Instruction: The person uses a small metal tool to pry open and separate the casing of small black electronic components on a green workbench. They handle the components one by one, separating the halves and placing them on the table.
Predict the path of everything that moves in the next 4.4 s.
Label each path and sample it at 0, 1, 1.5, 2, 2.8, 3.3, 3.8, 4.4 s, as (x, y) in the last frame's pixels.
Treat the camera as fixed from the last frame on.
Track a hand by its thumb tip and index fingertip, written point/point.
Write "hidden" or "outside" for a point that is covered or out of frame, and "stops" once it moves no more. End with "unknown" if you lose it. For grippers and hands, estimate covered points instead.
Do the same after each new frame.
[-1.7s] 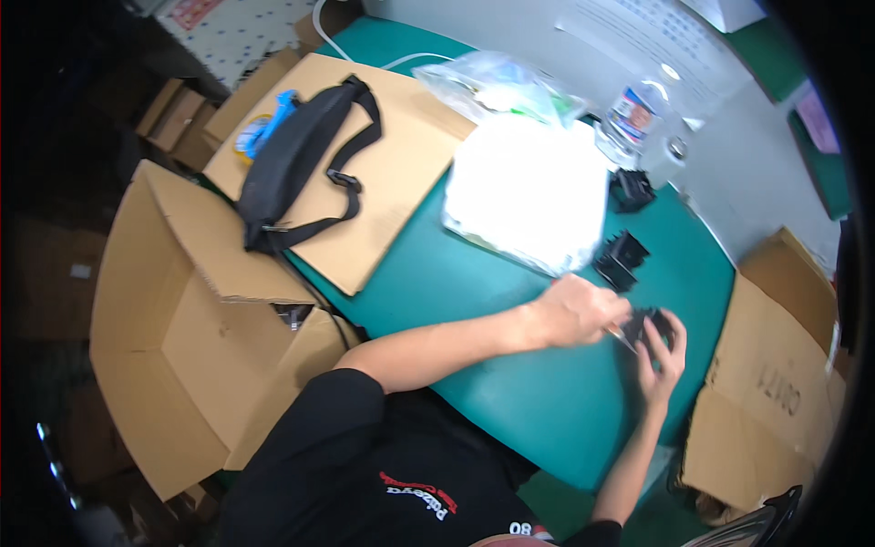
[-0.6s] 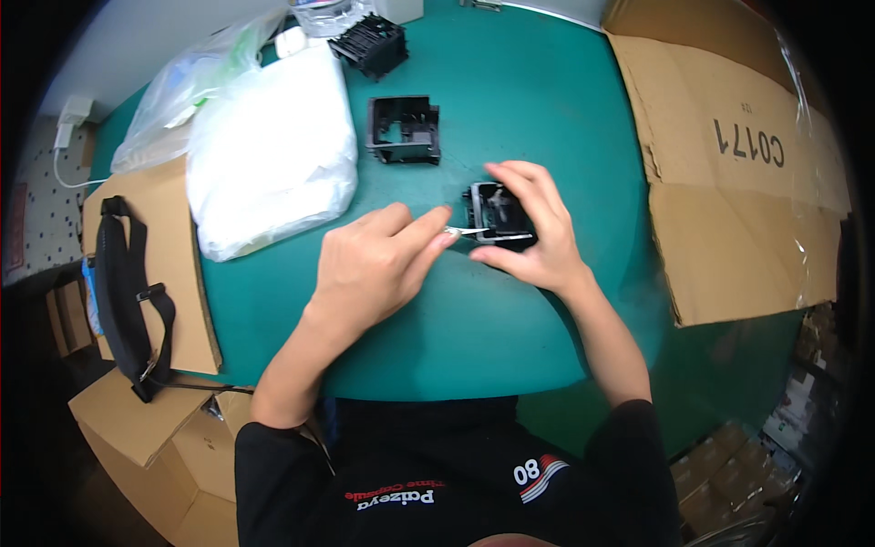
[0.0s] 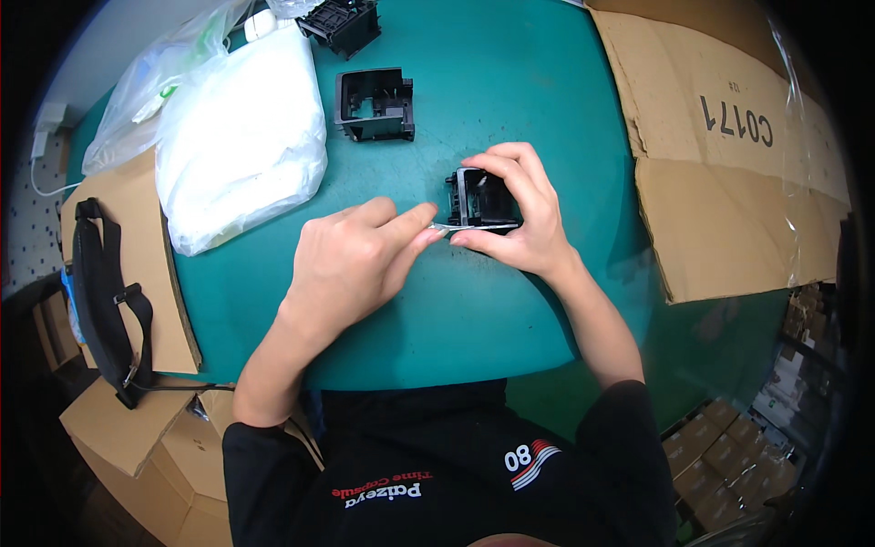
small craft knife: (439, 227) (447, 230) (450, 223) (437, 189) (429, 167) (411, 173) (458, 214) (459, 221)
black plastic housing: (484, 198) (484, 199) (486, 197) (483, 197) (482, 194) (492, 204) (485, 253) (486, 257)
left hand: (428, 236)/(430, 211) (423, 232)/(413, 220) (428, 231)/(416, 222) (426, 196)/(404, 197) (421, 176)/(397, 179) (404, 175)/(396, 176) (444, 226)/(452, 211) (447, 230)/(451, 216)
right hand: (449, 238)/(468, 163) (448, 241)/(464, 165) (448, 240)/(465, 166) (446, 238)/(468, 167) (446, 237)/(473, 167) (477, 220)/(490, 150) (502, 278)/(478, 189) (507, 290)/(478, 192)

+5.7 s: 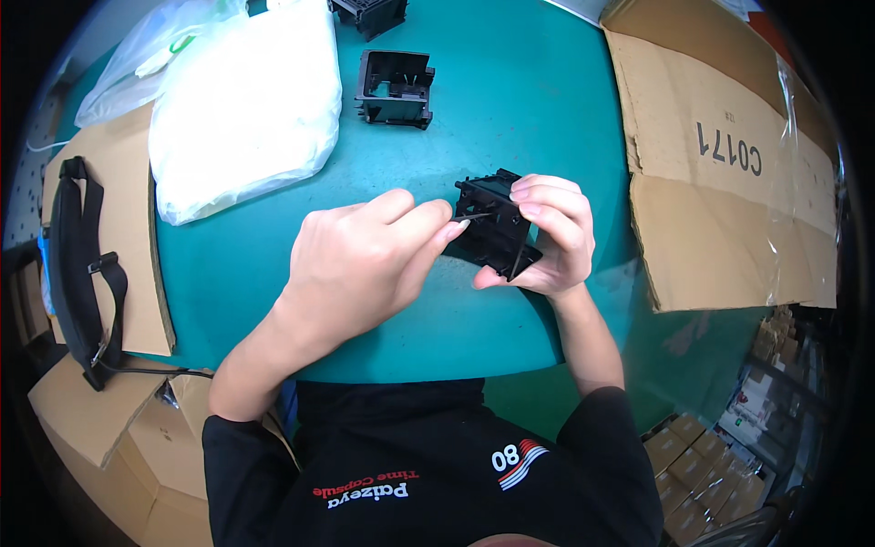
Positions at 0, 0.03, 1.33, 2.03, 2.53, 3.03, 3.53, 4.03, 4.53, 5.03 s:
small craft knife: (465, 219) (464, 219) (453, 217) (471, 232) (471, 239) (471, 240) (471, 239) (426, 237) (426, 265) (378, 255)
black plastic housing: (494, 224) (493, 224) (540, 196) (504, 214) (502, 223) (502, 225) (509, 216) (480, 212) (485, 221) (492, 213)
left hand: (439, 228)/(436, 219) (440, 229)/(436, 220) (433, 220)/(441, 185) (458, 243)/(458, 209) (462, 249)/(454, 217) (469, 249)/(456, 216) (460, 249)/(464, 209) (470, 267)/(461, 176) (458, 256)/(475, 182) (452, 254)/(451, 180)
right hand: (461, 287)/(520, 206) (459, 289)/(515, 208) (616, 183)/(550, 135) (561, 179)/(479, 160) (557, 192)/(475, 170) (559, 197)/(470, 170) (573, 179)/(479, 155) (447, 247)/(497, 143) (449, 255)/(499, 163) (467, 257)/(537, 150)

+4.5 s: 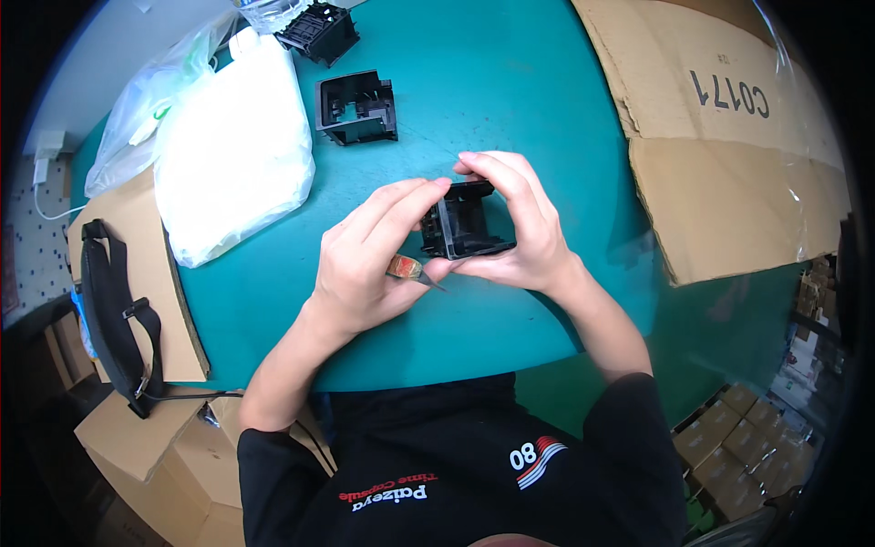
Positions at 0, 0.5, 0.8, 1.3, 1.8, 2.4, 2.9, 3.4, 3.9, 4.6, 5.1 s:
small craft knife: (413, 272) (359, 271) (368, 271) (406, 289) (405, 291) (412, 297) (413, 299) (404, 304) (407, 306) (395, 314) (408, 239)
black plastic housing: (465, 220) (465, 211) (477, 231) (469, 245) (472, 240) (472, 252) (470, 253) (475, 254) (479, 256) (482, 261) (431, 194)
left hand: (448, 258)/(443, 184) (435, 259)/(412, 189) (418, 262)/(420, 208) (407, 254)/(451, 229) (410, 265)/(443, 228) (412, 267)/(444, 230) (413, 275)/(445, 236) (417, 273)/(436, 239) (424, 276)/(450, 237) (439, 298)/(441, 247) (410, 235)/(406, 199)
right hand: (441, 258)/(462, 160) (454, 258)/(495, 138) (469, 263)/(515, 166) (461, 267)/(495, 186) (462, 265)/(498, 180) (460, 267)/(494, 192) (459, 269)/(493, 195) (464, 277)/(497, 195) (469, 273)/(506, 197) (470, 277)/(514, 198) (448, 220)/(453, 154)

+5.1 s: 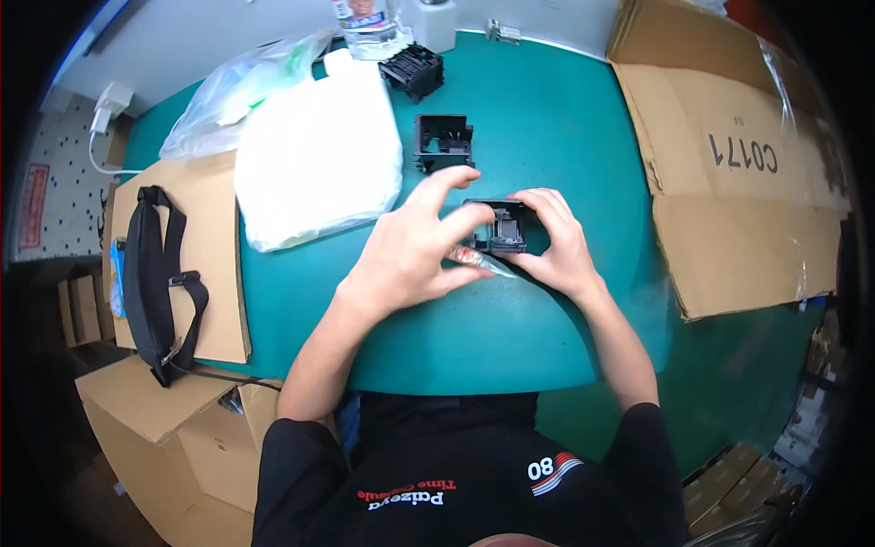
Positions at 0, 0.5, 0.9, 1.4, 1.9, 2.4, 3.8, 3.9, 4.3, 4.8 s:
small craft knife: (476, 258) (464, 220) (480, 246) (479, 247) (478, 264) (482, 241) (499, 270) (500, 269) (503, 268) (509, 252)
black plastic housing: (495, 226) (460, 155) (449, 169) stops
black plastic housing: (413, 71) (413, 71) (413, 71) (466, 39) (531, 208) (533, 223) (533, 246) stops
left hand: (475, 257)/(480, 224) (466, 212)/(453, 207) (472, 249)/(449, 244) (475, 250)/(448, 241) (486, 258)/(461, 253) (474, 244)/(481, 214) (486, 268)/(483, 253) (487, 267)/(480, 254) (491, 268)/(482, 258) (492, 258)/(482, 248)
right hand: (501, 252)/(514, 196) (471, 194)/(497, 133) (433, 79)/(432, 41) (488, 25)/(487, 5) (548, 219)/(533, 189) (508, 256)/(534, 191) (503, 274)/(521, 214) stops

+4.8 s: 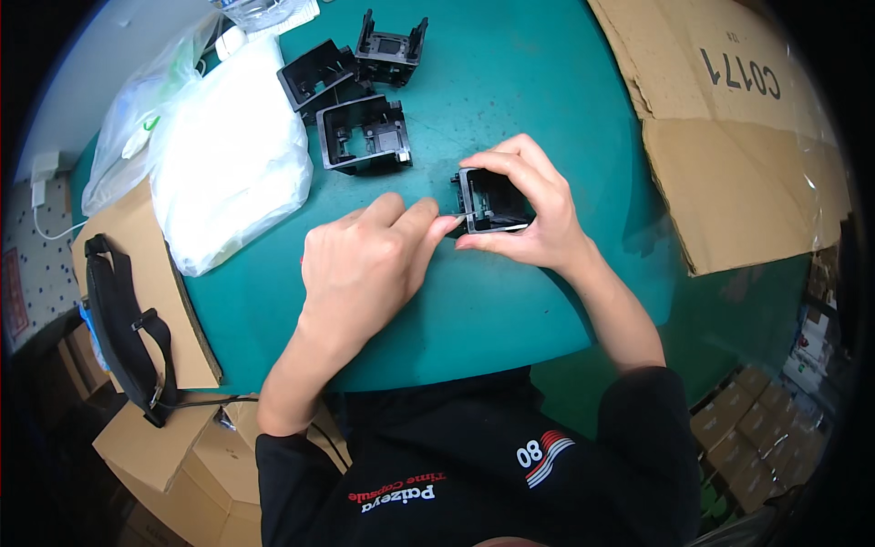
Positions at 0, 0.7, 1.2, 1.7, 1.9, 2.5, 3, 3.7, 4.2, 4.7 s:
small craft knife: (461, 217) (453, 185) (451, 177) (414, 175) (434, 190) (463, 221) (467, 222) (444, 226) (459, 242) (468, 253)
black plastic housing: (494, 200) (493, 199) (492, 195) (492, 208) (491, 236) (490, 257) (490, 261) (508, 237) (501, 238) (497, 244)
left hand: (440, 228)/(425, 218) (435, 198)/(415, 191) (431, 180)/(413, 175) (401, 180)/(397, 180) (417, 197)/(425, 192) (451, 228)/(455, 220) (443, 232)/(451, 217) (429, 230)/(441, 204) (434, 252)/(436, 245) (440, 264)/(439, 258)
right hand: (458, 243)/(467, 164) (455, 244)/(485, 165) (454, 241)/(484, 163) (465, 239)/(464, 174) (494, 264)/(484, 171) (518, 291)/(477, 192) (515, 296)/(477, 200) (499, 290)/(526, 187) (471, 292)/(499, 219) (470, 296)/(490, 228)

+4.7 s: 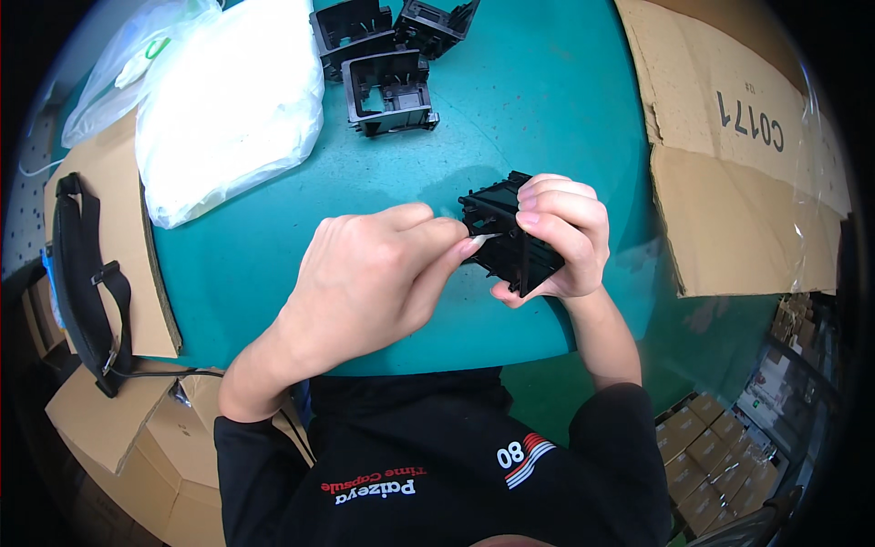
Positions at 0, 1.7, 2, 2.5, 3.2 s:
small craft knife: (479, 239) (480, 221) (479, 225) (483, 232) (449, 236)
black plastic housing: (513, 234) (511, 204) (511, 206) (509, 215) (496, 219)
left hand: (446, 247)/(447, 241) (465, 230)/(465, 195) (464, 233)/(460, 202) (465, 235)/(461, 207) (488, 271)/(493, 163)
right hand: (474, 284)/(513, 216) (565, 150)/(489, 147) (566, 154)/(487, 153) (566, 167)/(485, 156) (457, 246)/(510, 143)

